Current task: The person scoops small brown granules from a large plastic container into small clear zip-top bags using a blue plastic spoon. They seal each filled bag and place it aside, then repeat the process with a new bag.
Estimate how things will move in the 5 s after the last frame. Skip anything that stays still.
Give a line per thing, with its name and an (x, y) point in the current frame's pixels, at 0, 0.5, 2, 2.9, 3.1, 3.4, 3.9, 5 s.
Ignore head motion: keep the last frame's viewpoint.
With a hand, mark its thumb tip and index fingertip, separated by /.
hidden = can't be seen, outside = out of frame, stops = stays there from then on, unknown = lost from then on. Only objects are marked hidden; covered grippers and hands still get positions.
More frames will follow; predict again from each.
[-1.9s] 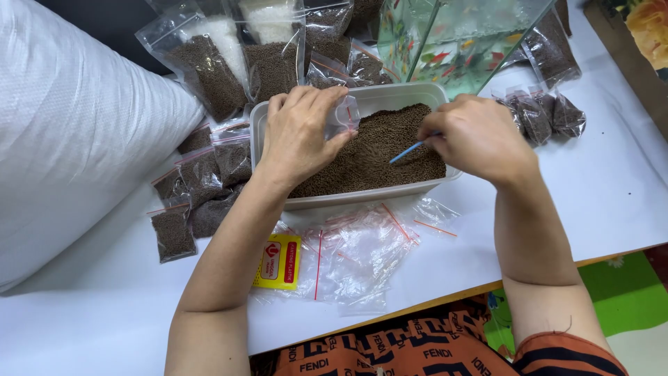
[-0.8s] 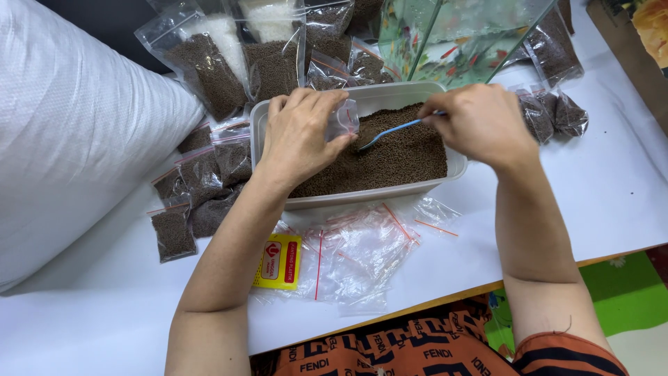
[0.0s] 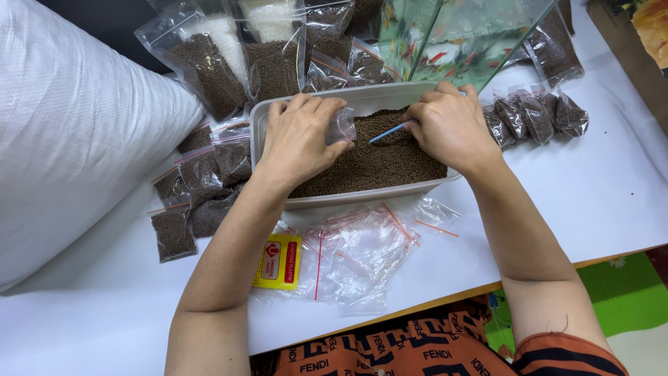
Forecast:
blue plastic spoon: (399, 128) (411, 113) (384, 120) (421, 113) (403, 130) (399, 130) (401, 133) (428, 100)
small clear zip-top bag: (341, 125) (340, 124) (356, 142) (344, 126) stops
left hand: (347, 145)/(344, 105) (347, 145)/(342, 104) (362, 169)/(363, 120) (351, 142)/(341, 105) (343, 143)/(341, 103) stops
right hand: (410, 127)/(413, 122) (430, 109)/(430, 103) (391, 113)/(394, 111) (447, 110)/(446, 104) (422, 128)/(421, 125) (415, 129)/(416, 123) (419, 130)/(420, 126) (458, 95)/(457, 90)

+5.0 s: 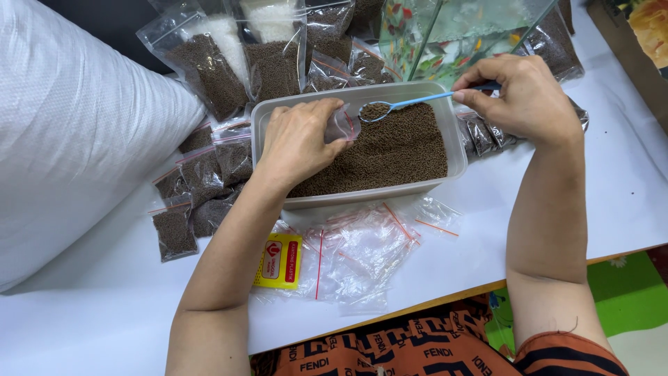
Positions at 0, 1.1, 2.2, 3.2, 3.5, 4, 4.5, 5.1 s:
blue plastic spoon: (428, 99) (397, 114) (402, 149) (429, 101) (405, 110) (374, 128) (394, 116) (425, 101)
right hand: (458, 95)/(457, 90) (418, 107)/(416, 104) (422, 140)/(419, 139) (463, 97)/(462, 96) (435, 107)/(432, 102) (391, 124)/(388, 122) (425, 109)/(422, 105) (462, 100)/(456, 93)

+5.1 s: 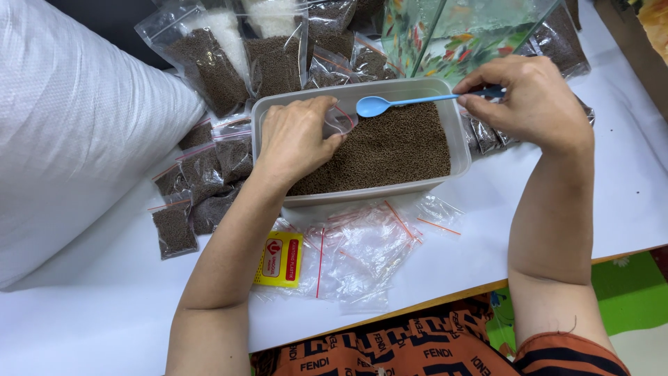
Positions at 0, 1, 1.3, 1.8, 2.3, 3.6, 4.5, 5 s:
blue plastic spoon: (428, 99) (402, 138) (405, 130) (433, 104) (402, 113) (437, 124) (433, 112) (435, 101)
right hand: (466, 99)/(459, 91) (424, 131)/(421, 129) (430, 121)/(425, 120) (472, 99)/(465, 97) (434, 110)/(426, 105) (471, 122)/(459, 119) (468, 107)/(466, 106) (473, 96)/(470, 95)

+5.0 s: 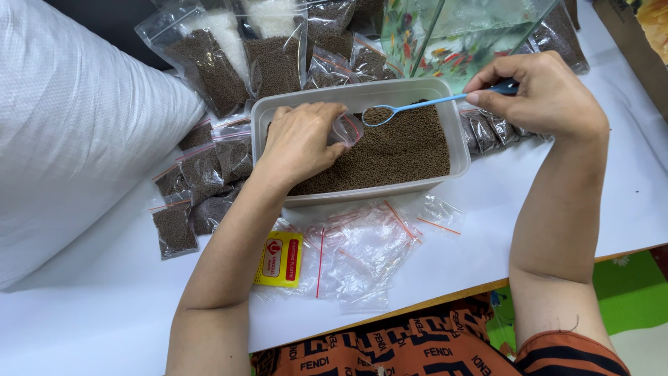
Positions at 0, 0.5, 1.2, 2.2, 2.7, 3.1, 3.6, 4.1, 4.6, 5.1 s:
blue plastic spoon: (435, 101) (388, 130) (408, 108) (437, 99) (440, 92) (416, 108) (420, 103) (425, 96) (431, 90) (446, 73)
right hand: (474, 96)/(471, 95) (418, 126)/(406, 120) (434, 90)/(431, 86) (453, 66)/(451, 70) (467, 51)/(462, 59) (437, 71)/(429, 82) (443, 64)/(440, 65) (454, 55)/(452, 59) (463, 50)/(461, 53) (495, 31)/(498, 35)

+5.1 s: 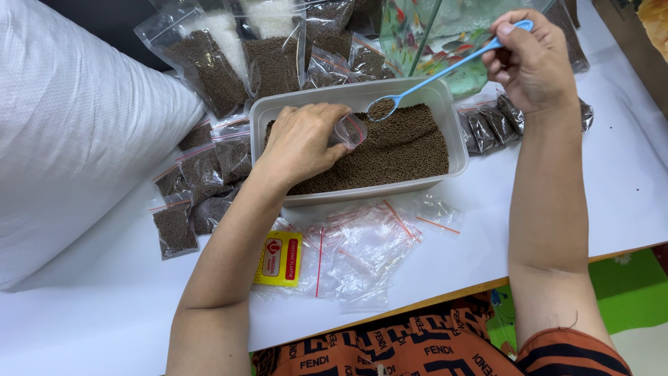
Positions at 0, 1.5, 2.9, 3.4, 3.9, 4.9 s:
blue plastic spoon: (447, 71) (425, 103) (434, 107) (431, 104) (395, 121) (418, 131)
right hand: (496, 28)/(499, 32) (456, 76)/(450, 81) (466, 99)/(466, 94) (462, 97)/(465, 91) (420, 113)/(419, 108) (443, 129)/(442, 119)

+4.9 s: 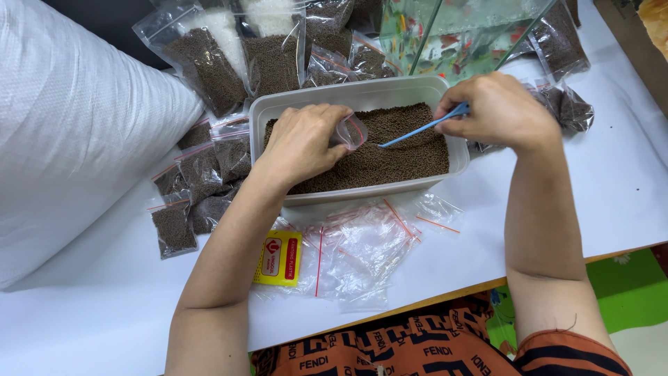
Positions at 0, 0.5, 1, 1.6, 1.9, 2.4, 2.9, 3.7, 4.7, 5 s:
blue plastic spoon: (417, 131) (402, 137) (406, 138) (432, 119) (414, 114) (391, 122) (436, 99) (398, 146) (433, 125) (423, 116)
right hand: (443, 129)/(442, 119) (419, 138)/(420, 130) (425, 133)/(428, 132) (461, 115)/(457, 106) (440, 114)/(439, 105) (419, 117)/(410, 112) (464, 103)/(462, 89) (415, 141)/(414, 141) (462, 122)/(454, 115) (452, 115)/(449, 108)

